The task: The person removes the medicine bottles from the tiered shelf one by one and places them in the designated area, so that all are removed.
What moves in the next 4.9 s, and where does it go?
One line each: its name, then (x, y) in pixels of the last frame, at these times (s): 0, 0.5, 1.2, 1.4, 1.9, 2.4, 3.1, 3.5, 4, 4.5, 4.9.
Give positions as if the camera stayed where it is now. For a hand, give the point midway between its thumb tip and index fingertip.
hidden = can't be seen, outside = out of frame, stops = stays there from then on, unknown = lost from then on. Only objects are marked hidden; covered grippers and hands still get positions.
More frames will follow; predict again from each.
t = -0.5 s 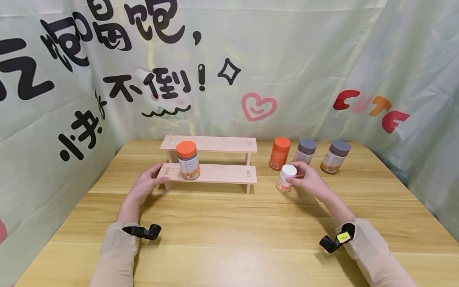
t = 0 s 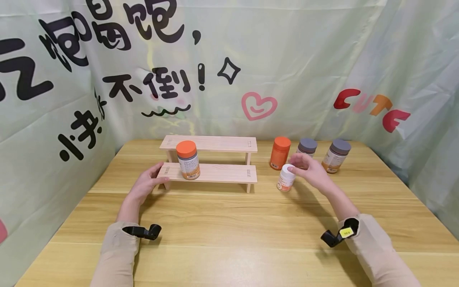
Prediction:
orange-capped bottle with white label: (189, 160) (189, 160) (189, 160) (189, 160) (189, 160) (188, 160) (190, 161) (203, 157) (231, 148) (263, 143) (284, 140)
right hand: (294, 163) (281, 152) (242, 142) (227, 142) (202, 146) (192, 152) (192, 154) (206, 148) (236, 139) (269, 134) (291, 132)

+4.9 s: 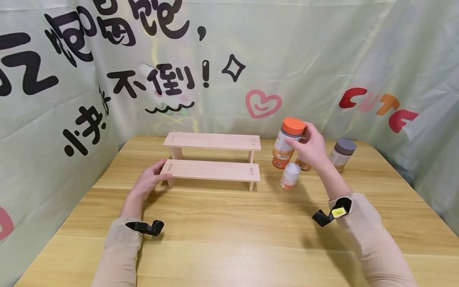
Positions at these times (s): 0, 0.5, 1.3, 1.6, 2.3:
orange-capped bottle with white label: (288, 139) (315, 142) (324, 164) (321, 171) (319, 175)
right hand: (296, 131) (324, 134) (334, 157) (331, 164) (329, 170)

